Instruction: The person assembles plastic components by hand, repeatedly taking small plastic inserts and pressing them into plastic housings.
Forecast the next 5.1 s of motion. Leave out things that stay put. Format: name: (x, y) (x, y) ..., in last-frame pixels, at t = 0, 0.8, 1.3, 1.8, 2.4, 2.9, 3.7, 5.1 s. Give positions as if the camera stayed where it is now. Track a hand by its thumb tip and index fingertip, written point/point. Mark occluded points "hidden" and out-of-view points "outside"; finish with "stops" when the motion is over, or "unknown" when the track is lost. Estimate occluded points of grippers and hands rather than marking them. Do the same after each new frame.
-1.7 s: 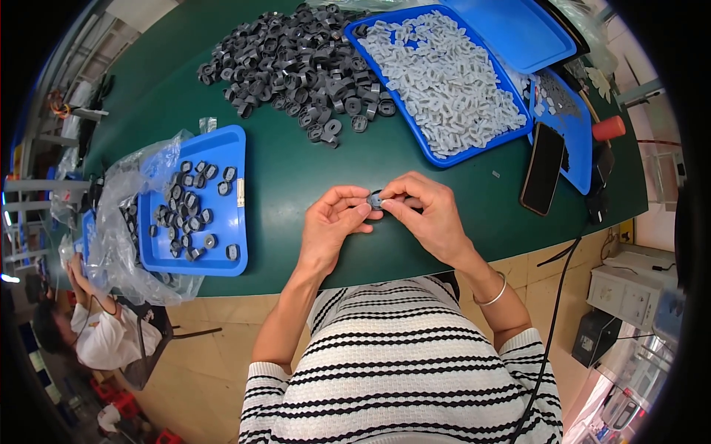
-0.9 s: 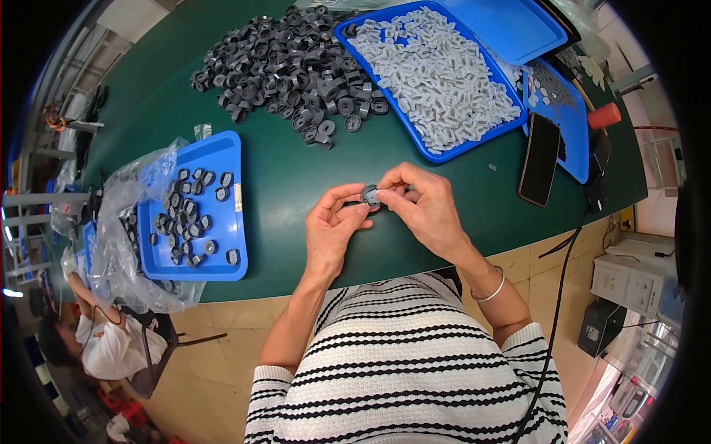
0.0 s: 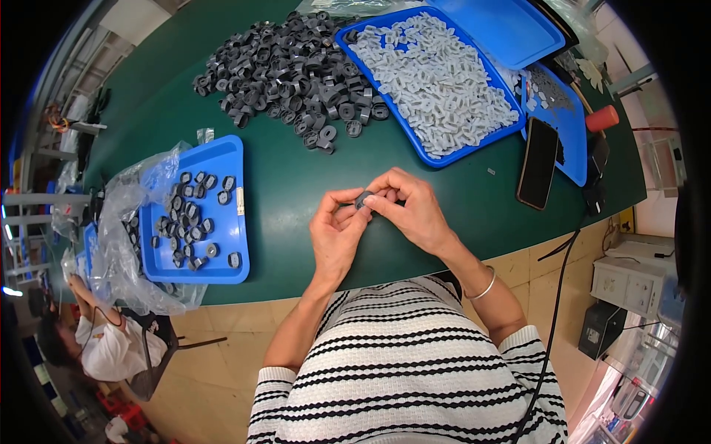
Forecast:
dark gray round plastic housing: (363, 200) (370, 221) (372, 236) (376, 247) (379, 230) (374, 200) hidden hidden
small light gray plastic insert: (370, 207) (370, 219) (372, 236) (376, 247) hidden hidden hidden hidden
handful of light gray plastic inserts: hidden hidden hidden hidden hidden (451, 110) (424, 97) (380, 154)
left hand: (368, 212)/(359, 193) (372, 219)/(368, 208) (376, 232)/(372, 225) (368, 239)/(369, 229) (364, 222)/(369, 235) (363, 183)/(366, 191) (416, 79)/(405, 86) (321, 156)/(317, 138)
right hand: (372, 202)/(373, 193) (379, 231)/(369, 211) (380, 245)/(374, 228) (381, 257)/(373, 241) (389, 228)/(383, 219) (422, 190)/(422, 163) (426, 77)/(435, 70) (384, 135)/(380, 123)

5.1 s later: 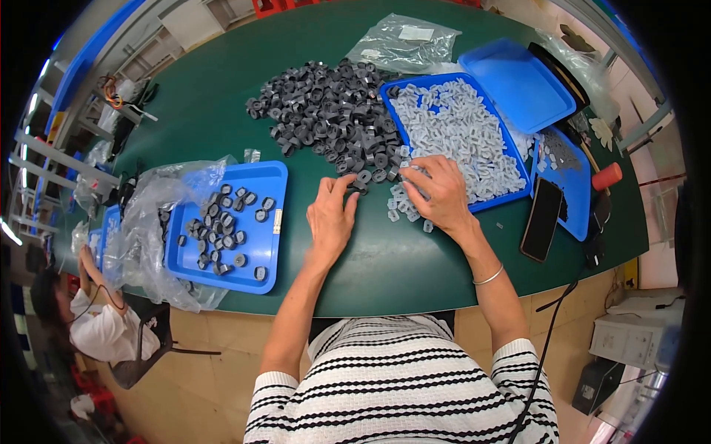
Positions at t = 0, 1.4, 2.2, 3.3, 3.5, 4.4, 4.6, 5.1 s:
dark gray round plastic housing: hidden (340, 241) (350, 250) (348, 257) stops
small light gray plastic insert: hidden (340, 241) (350, 250) (348, 257) stops
dark gray round plastic housing: (351, 189) (371, 238) (377, 242) (378, 244) (377, 245) (367, 242) (370, 241) (366, 257)
small light gray plastic insert: hidden (396, 211) (388, 241) (380, 244) (378, 245) hidden hidden (366, 256)
left hand: (354, 195)/(354, 179) (363, 238)/(362, 219) (370, 247)/(374, 229) (369, 249)/(371, 235) (370, 250)/(373, 236) (363, 249)/(358, 234) (365, 246)/(364, 231) (366, 261)/(367, 247)
right hand: (411, 185)/(409, 174) (402, 224)/(399, 220) (397, 245)/(395, 236) (390, 246)/(395, 243) (388, 247)/(393, 244) (369, 243)/(370, 239) (375, 249)/(373, 240) (372, 267)/(370, 250)

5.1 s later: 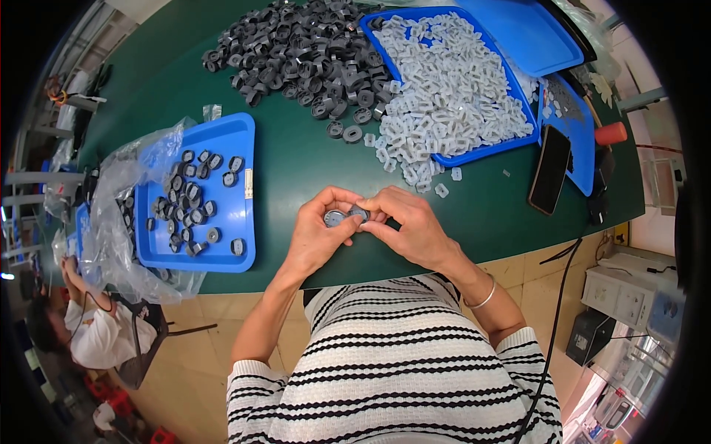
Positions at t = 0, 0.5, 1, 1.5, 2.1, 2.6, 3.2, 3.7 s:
dark gray round plastic housing: (333, 218) (331, 225) (346, 239) hidden hidden hidden (329, 232) (338, 232)
dark gray round plastic housing: (359, 214) (355, 226) (361, 213) (369, 220) (323, 204) (329, 212) (335, 220) (343, 221)
dark gray round plastic housing: (336, 130) (336, 130) (336, 130) (336, 130) (336, 130) (341, 161) (348, 206) (353, 207)
small light gray plastic insert: (441, 191) (441, 191) (441, 191) (441, 191) (442, 189) (433, 203) (363, 201) (358, 207)
dark gray round plastic housing: (352, 134) (352, 134) (352, 134) (352, 134) (352, 134) (344, 147) (354, 174) (354, 174)
left hand: (360, 218)/(359, 202) (359, 225)/(358, 213) (348, 203)/(354, 219) (358, 212)/(359, 228) (322, 173)/(329, 191) (352, 156)/(343, 139) (336, 190)/(348, 196) (340, 188)/(346, 207)
right hand: (366, 226)/(363, 207) (362, 240)/(364, 225) (373, 215)/(371, 211) (374, 224)/(379, 217) (450, 195)/(451, 183) (432, 216)/(437, 207) (375, 205)/(374, 196) (374, 208)/(377, 203)

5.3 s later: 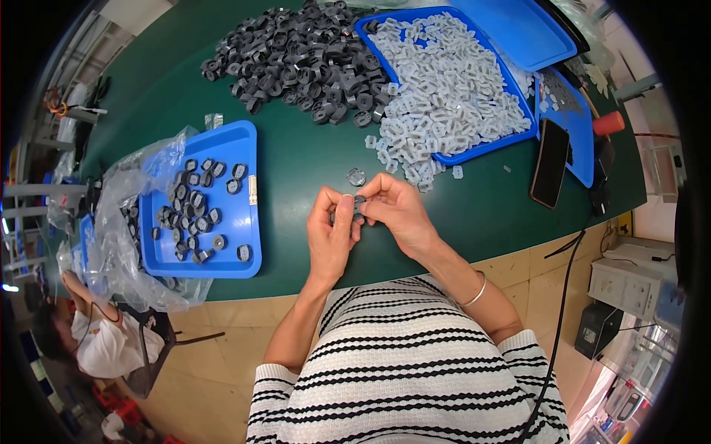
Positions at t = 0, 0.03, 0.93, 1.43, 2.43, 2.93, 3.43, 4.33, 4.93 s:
dark gray round plastic housing: (333, 216) (333, 217) (326, 215) (332, 222) (334, 223) (338, 226) (337, 238) hidden hidden
dark gray round plastic housing: (359, 205) (359, 206) (351, 207) (355, 213) (357, 220) (360, 226) (354, 217) (211, 217) hidden
small light gray plastic insert: (458, 172) (458, 172) (458, 172) (458, 172) (458, 172) (458, 172) (458, 172) (457, 172) (432, 188)
left hand: (346, 195)/(350, 212) (347, 197)/(350, 213) (341, 196)/(344, 209) (355, 219)/(348, 213) (361, 221)/(352, 209) (361, 225)/(354, 216) (341, 206)/(346, 222) (205, 222)/(198, 217) (359, 193)/(345, 173)
right hand: (359, 206)/(359, 200) (358, 206)/(359, 200) (357, 205)/(357, 200) (365, 213)/(366, 207) (365, 231)/(357, 207) (366, 238)/(358, 215) (360, 218)/(355, 215) (460, 182)/(467, 174) (436, 194)/(432, 182)

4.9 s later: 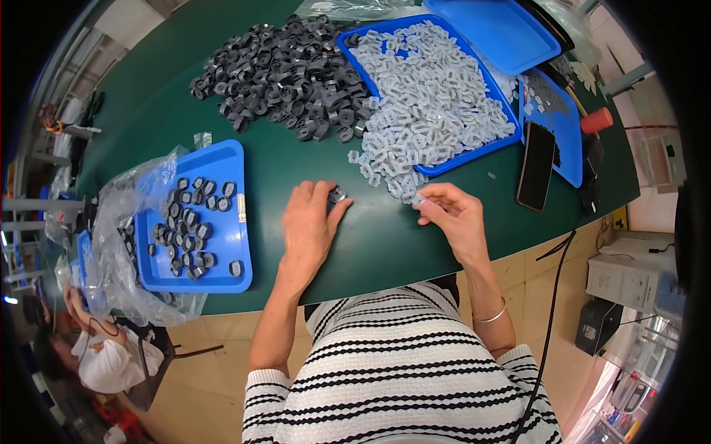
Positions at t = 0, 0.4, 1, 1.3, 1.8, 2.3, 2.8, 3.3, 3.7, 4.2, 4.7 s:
dark gray round plastic housing: (337, 194) (339, 227) (362, 226) (364, 224) (364, 223) (361, 222) (362, 214) (361, 216) (361, 215) (355, 219) (356, 234)
small light gray plastic insert: (418, 200) (380, 218) (374, 232) (375, 237) (374, 223) (364, 222) hidden hidden hidden (355, 219) (356, 233)
left hand: (347, 206)/(332, 188) (347, 240)/(344, 218) (357, 236)/(357, 212) (358, 237)/(360, 213) (358, 237)/(357, 209) (360, 238)/(356, 213) (363, 228)/(352, 209) (361, 230)/(348, 211) (360, 226)/(349, 210) (351, 223)/(345, 207) (359, 237)/(354, 219)
right hand: (422, 206)/(418, 194) (389, 220)/(387, 215) (387, 243)/(384, 238) (388, 252)/(381, 247) (388, 235)/(386, 223) (376, 226)/(380, 220) (366, 219)/(373, 213) (364, 217)/(365, 206) (363, 218)/(364, 209) (364, 228)/(357, 211) (365, 246)/(356, 227)

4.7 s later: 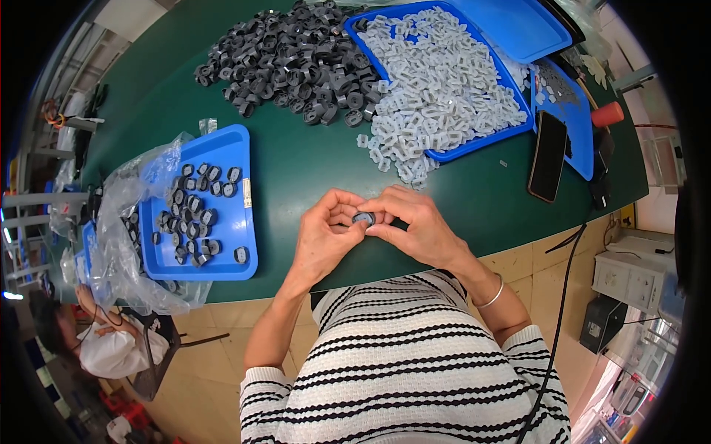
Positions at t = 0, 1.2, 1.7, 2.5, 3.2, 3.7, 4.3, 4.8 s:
dark gray round plastic housing: (363, 220) (355, 215) (337, 207) (298, 180) (306, 182) (312, 184) stops
dark gray round plastic housing: hidden hidden hidden (319, 175) (336, 181) (361, 188) stops
small light gray plastic insert: hidden hidden hidden (395, 174) (364, 189) (369, 192) (363, 194) (363, 193)
left hand: (365, 223)/(361, 205) (343, 206)/(351, 221) (326, 197)/(336, 207) (315, 173)/(302, 173) (332, 179)/(332, 170) (350, 193)/(352, 177) (350, 198)/(353, 182) (351, 199)/(351, 185)
right hand: (372, 232)/(363, 213) (364, 217)/(360, 206) (372, 205)/(369, 192) (402, 186)/(401, 181) (374, 188)/(374, 189) (378, 190)/(379, 193) (373, 194)/(376, 196) (366, 192)/(368, 187)

